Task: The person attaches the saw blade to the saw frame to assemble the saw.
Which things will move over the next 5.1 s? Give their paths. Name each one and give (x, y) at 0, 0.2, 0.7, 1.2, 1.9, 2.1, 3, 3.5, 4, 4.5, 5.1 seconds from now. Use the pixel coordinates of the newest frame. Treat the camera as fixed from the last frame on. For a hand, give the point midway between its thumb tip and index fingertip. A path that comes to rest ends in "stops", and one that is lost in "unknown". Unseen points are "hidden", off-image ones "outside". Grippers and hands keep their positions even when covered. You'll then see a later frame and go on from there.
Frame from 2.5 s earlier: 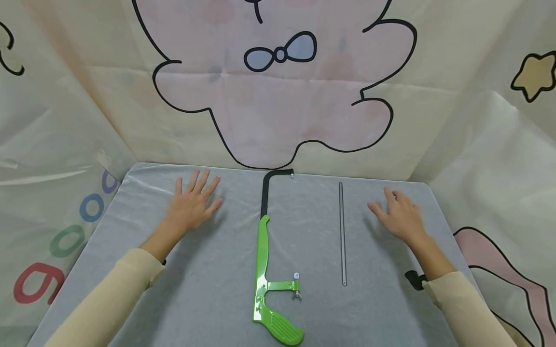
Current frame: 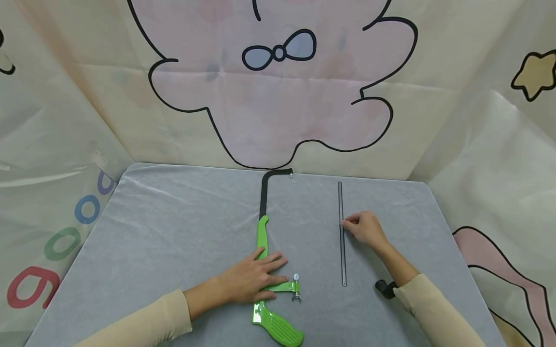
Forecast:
thin metal saw blade: (342, 234) (342, 234) (342, 234) (341, 233) (341, 233) (341, 233) (340, 234) (340, 234) (338, 234) (337, 232) (329, 230)
right hand: (349, 224) (348, 224) (347, 223) (346, 224) (346, 225) (346, 225) (345, 226) (345, 225) (343, 226) (341, 225) (335, 222)

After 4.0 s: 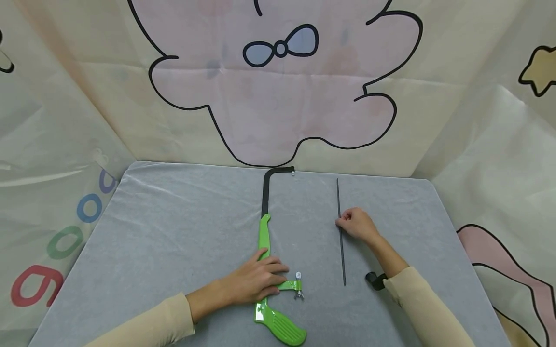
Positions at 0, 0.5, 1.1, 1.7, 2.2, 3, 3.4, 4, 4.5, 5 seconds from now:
thin metal saw blade: (341, 232) (339, 231) (332, 228) (318, 223) (307, 224) (299, 223) stops
right hand: (346, 225) (344, 224) (338, 220) (324, 215) (311, 215) (301, 215) stops

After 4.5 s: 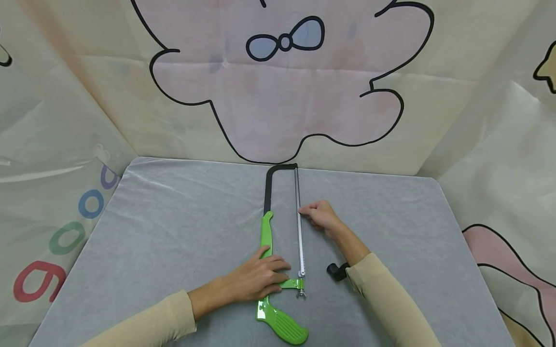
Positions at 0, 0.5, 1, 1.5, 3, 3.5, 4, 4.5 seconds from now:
right hand: (303, 214) (303, 214) (303, 214) (304, 215) (313, 256) (312, 291) (309, 299) (311, 296)

